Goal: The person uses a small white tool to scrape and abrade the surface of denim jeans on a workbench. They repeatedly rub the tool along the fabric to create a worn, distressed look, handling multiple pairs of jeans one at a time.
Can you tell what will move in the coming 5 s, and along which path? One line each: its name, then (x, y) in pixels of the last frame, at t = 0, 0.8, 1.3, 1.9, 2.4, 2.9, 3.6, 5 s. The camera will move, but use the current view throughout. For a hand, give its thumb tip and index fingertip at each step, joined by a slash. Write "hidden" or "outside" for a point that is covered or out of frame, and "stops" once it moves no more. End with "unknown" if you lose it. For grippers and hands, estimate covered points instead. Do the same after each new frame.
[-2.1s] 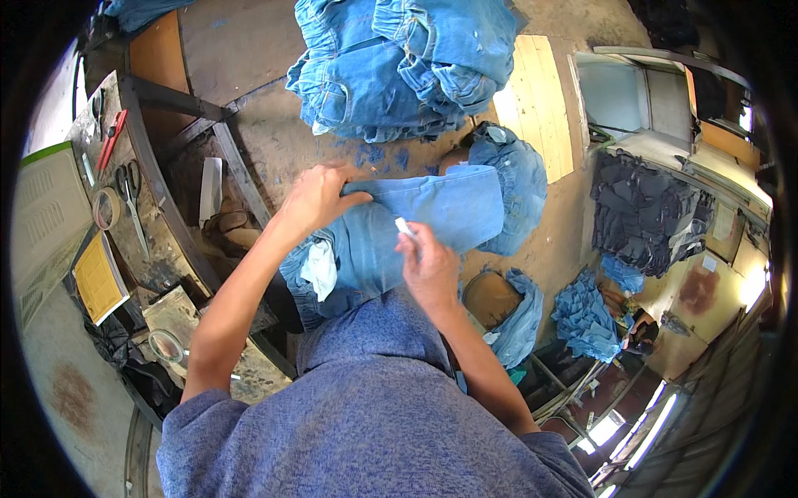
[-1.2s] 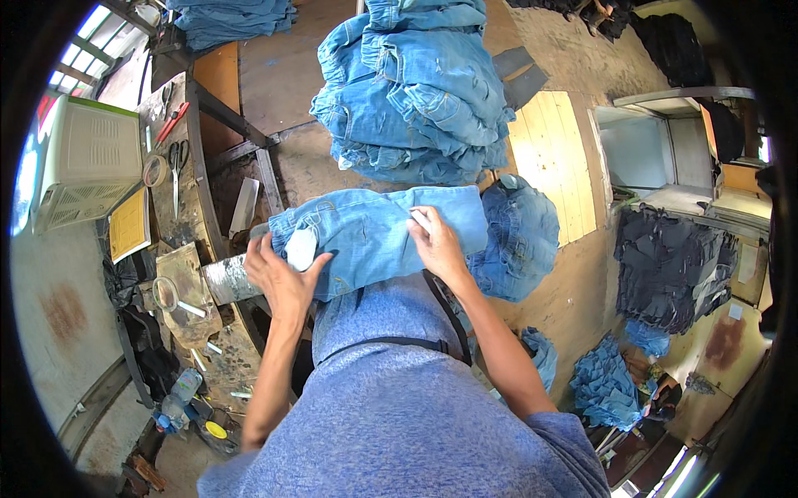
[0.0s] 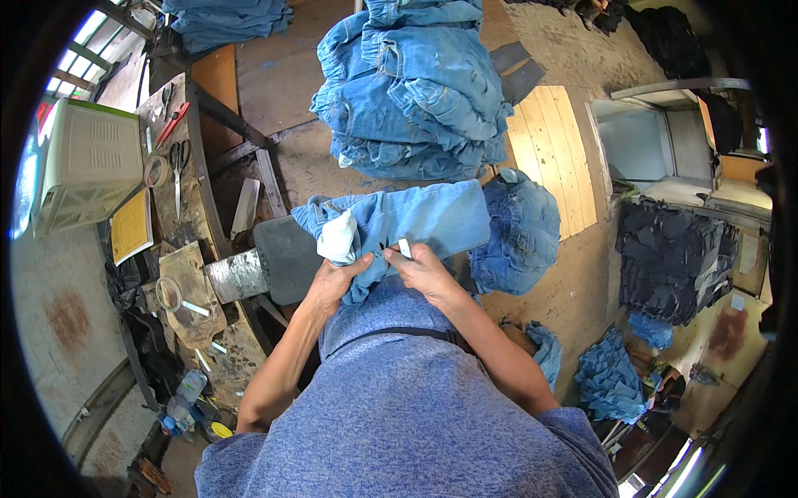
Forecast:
small white scraping tool: (405, 249) (412, 248) (405, 249) (438, 231) (409, 247) stops
left hand: (373, 257)/(362, 240) (370, 262)/(362, 244) (371, 263)/(361, 242) (362, 259)/(356, 245) (370, 263)/(368, 242) (370, 265)/(369, 256) (373, 263)/(365, 245) (365, 269)/(366, 255)
right hand: (382, 252)/(384, 262) (392, 250)/(394, 259) (385, 255)/(388, 266) (418, 228)/(418, 236) (389, 245)/(402, 259) (395, 246)/(400, 257) stops

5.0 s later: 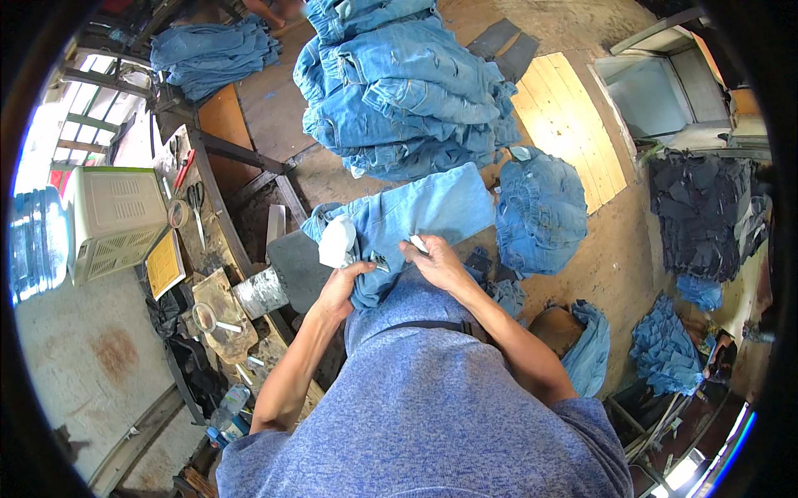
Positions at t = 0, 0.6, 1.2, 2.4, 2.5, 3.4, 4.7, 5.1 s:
light blue denim jeans: (391, 222) (393, 224) (402, 219) (438, 202) (437, 202) stops
small white scraping tool: (419, 244) (404, 267) (447, 207) (459, 217) (461, 216) (451, 214) (453, 206) (486, 192)
left hand: (373, 269)/(374, 255) (361, 290)/(363, 257) (374, 257)/(374, 235) (434, 224)/(433, 218) (433, 226)/(432, 219) (419, 227)/(409, 222) (422, 230)/(409, 217) (421, 231)/(415, 222)
right hand: (399, 247)/(409, 253) (394, 262)/(406, 262) (444, 213)/(445, 218) (447, 211)/(453, 220) (447, 211)/(454, 221) (433, 214)/(438, 227) (434, 218)/(443, 221) (469, 195)/(474, 202)

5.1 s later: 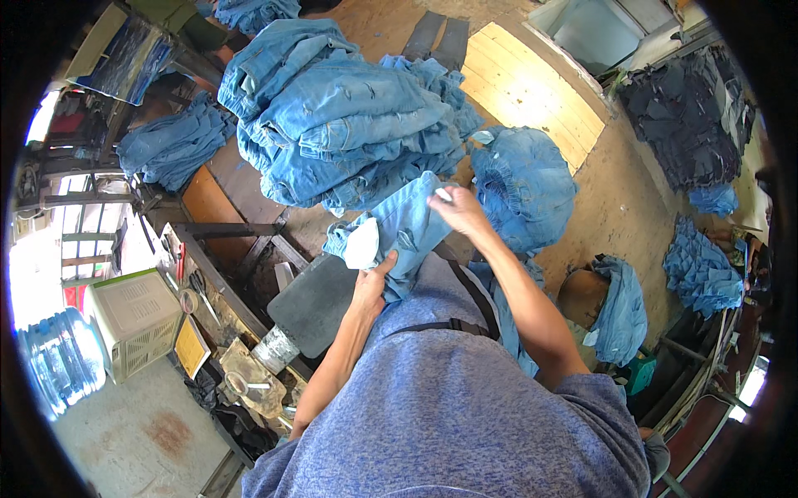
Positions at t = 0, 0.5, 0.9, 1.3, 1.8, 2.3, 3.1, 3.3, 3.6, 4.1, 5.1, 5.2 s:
light blue denim jeans: (398, 227) (393, 233) (390, 242) (434, 180) (382, 228) (379, 256) (392, 247) (381, 245) (384, 239) (372, 254) stops
small white scraping tool: (444, 194) (423, 221) (466, 207) (511, 140) (475, 246) (469, 229) (497, 157) (360, 295) (456, 169) (478, 202) (406, 256) (402, 250)
left hand: (394, 253)/(388, 246) (395, 271)/(385, 246) (369, 340)/(360, 317) (407, 202)/(415, 200) (320, 250)/(335, 240) (306, 324)/(305, 323) (469, 251)/(461, 214) (459, 265)/(454, 235) (456, 245)/(441, 217) (377, 293)/(335, 260) (375, 212)/(370, 218) (376, 212)/(370, 219)
right hand: (426, 204)/(437, 207) (422, 225)/(429, 221) (449, 199)/(453, 217) (502, 138)/(501, 152) (456, 241)/(461, 241) (485, 197)/(455, 210) (447, 171)/(467, 180) (366, 282)/(365, 281) (421, 185)/(438, 188) (477, 205)/(484, 204) (404, 252)/(399, 243) (398, 248)/(393, 238)

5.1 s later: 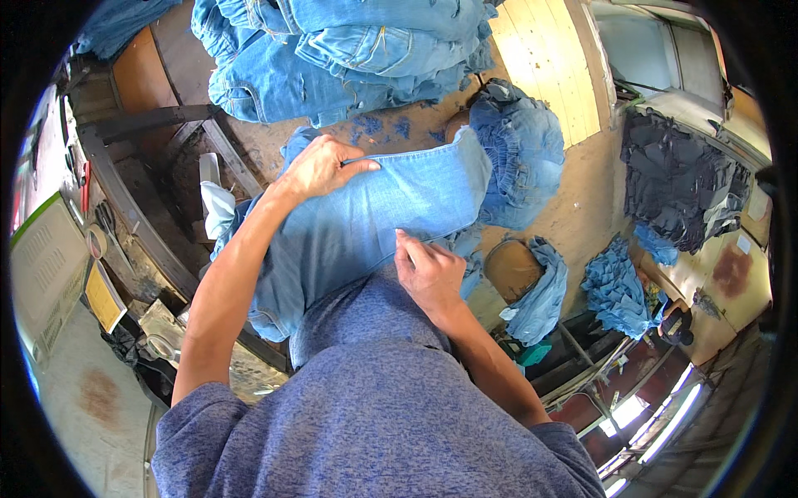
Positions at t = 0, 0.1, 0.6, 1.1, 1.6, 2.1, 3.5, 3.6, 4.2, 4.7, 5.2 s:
light blue denim jeans: (349, 222) (350, 222) (351, 223) (350, 223) (350, 224) (342, 232) (330, 230) stops
small white scraping tool: (404, 247) (401, 237) (405, 246) (399, 244) (395, 242) (403, 252) (351, 262) (347, 255) (358, 263) (349, 262) (342, 262)
left hand: (375, 168)/(360, 167) (375, 168)/(359, 168) (375, 166)/(357, 168) (376, 166)/(359, 166) (378, 165)/(358, 166) (363, 168)/(337, 182) (350, 143)/(334, 156) stops
right hand: (401, 238)/(399, 227) (395, 230)/(393, 218) (398, 237)/(393, 226) (393, 235)/(390, 227) (392, 237)/(389, 233) (394, 246)/(391, 238) (344, 249)/(340, 244) (344, 245)/(340, 239) (350, 250)/(346, 244) (339, 250)/(337, 244) (338, 254)/(336, 247)

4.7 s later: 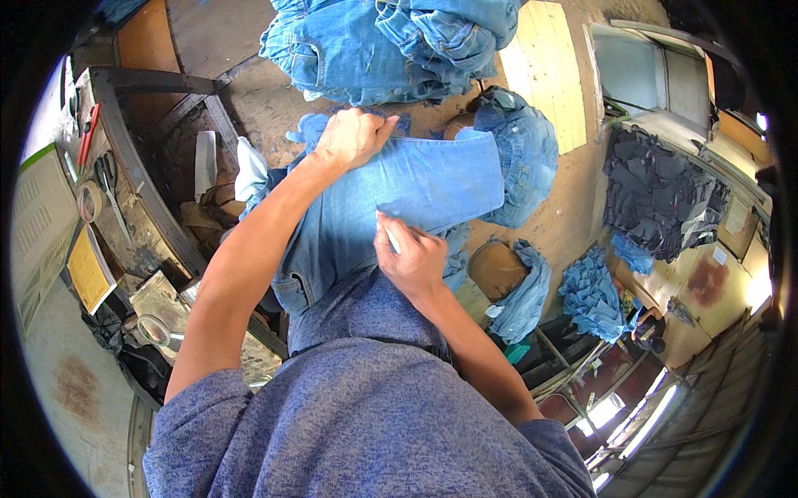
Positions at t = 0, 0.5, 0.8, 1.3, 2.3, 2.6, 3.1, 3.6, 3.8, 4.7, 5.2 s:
light blue denim jeans: (364, 203) (363, 203) (369, 208) (358, 221) (349, 209) (351, 207) (351, 208) (351, 209) (350, 210) (356, 225) (371, 218)
small white scraping tool: (390, 235) (382, 236) (416, 234) (403, 256) (327, 249) (330, 246) (333, 250) (330, 252) (332, 262) (412, 240) (387, 261)
left hand: (396, 122)/(374, 133) (395, 124)/(375, 135) (382, 139)/(356, 124) (295, 202)/(285, 196) (310, 199)/(295, 190) (311, 199)/(294, 192) (311, 200)/(294, 192) (311, 199)/(294, 192) (312, 199)/(295, 192) (296, 272)/(284, 246) (342, 295)/(327, 254)
right hand: (381, 223)/(380, 216) (378, 228)/(377, 221) (402, 227)/(405, 217) (388, 249)/(393, 234) (322, 238)/(321, 230) (324, 235)/(321, 229) (324, 241)/(323, 236) (323, 243)/(322, 240) (327, 247)/(325, 242) (386, 237)/(392, 237) (362, 261)/(388, 268)

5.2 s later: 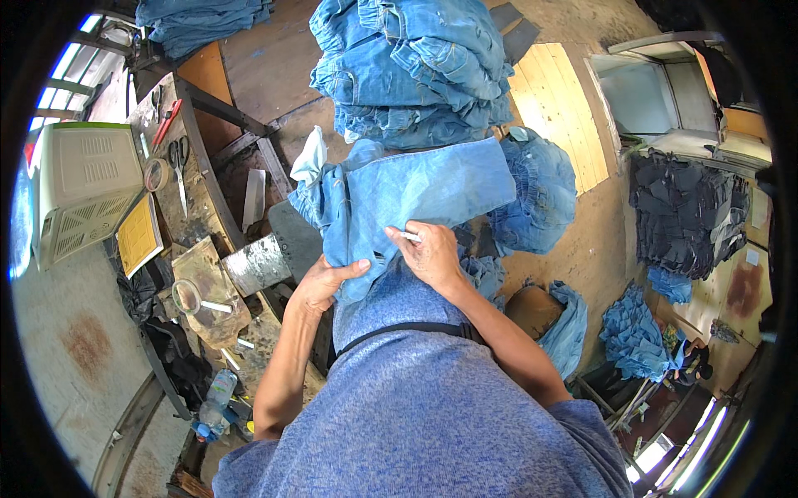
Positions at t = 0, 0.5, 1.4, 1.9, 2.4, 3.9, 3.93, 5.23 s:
light blue denim jeans: (397, 203) (399, 199) (395, 204) (396, 204) (393, 205) (391, 205) (391, 206) (415, 185)
small white scraping tool: (409, 237) (413, 232) (416, 240) (400, 248) (398, 249) (393, 262) (390, 266) (435, 195)
left hand: (368, 266)/(359, 241) (374, 254)/(368, 237) (375, 261)/(370, 239) (374, 269)/(370, 240) (368, 271)/(368, 242) (339, 289)/(349, 258) (339, 289)/(348, 258) (389, 212)/(390, 210)
right hand: (387, 233)/(411, 246) (392, 228)/(412, 243) (389, 244)/(387, 251) (377, 256)/(381, 257) (372, 256)/(375, 259) (388, 268)/(400, 265) (385, 272)/(396, 267) (422, 190)/(430, 198)

